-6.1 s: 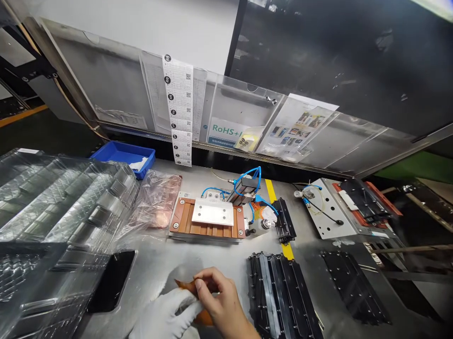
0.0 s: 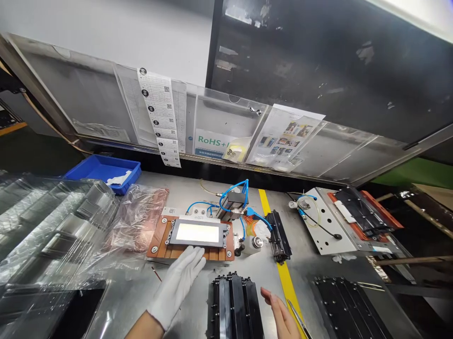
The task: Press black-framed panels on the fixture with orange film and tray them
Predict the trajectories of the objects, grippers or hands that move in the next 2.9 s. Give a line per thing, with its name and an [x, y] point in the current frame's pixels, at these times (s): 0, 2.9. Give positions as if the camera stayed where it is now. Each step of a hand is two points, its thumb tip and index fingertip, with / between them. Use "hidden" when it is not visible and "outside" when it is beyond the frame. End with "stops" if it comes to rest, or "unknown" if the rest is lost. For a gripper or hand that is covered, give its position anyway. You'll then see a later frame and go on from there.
black-framed panel: [198, 233] [187, 297]
right hand: [273, 293]/[259, 291] [211, 316]/[211, 298]

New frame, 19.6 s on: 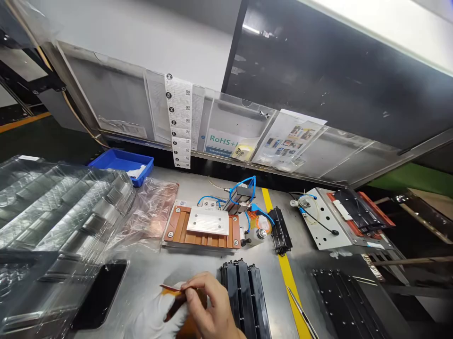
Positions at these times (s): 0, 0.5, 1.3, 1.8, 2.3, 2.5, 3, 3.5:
orange film sheet: [181, 303] [220, 263] [204, 282] [210, 235] [211, 224] stops
stack of orange films: [183, 322] [166, 304] [146, 281] stops
right hand: [189, 292]/[181, 292] [241, 255]/[237, 252] [197, 270]/[207, 267] [236, 231]/[233, 242] [229, 218]/[232, 230] [227, 217]/[231, 228] [225, 217]/[231, 226] [237, 219]/[244, 228]

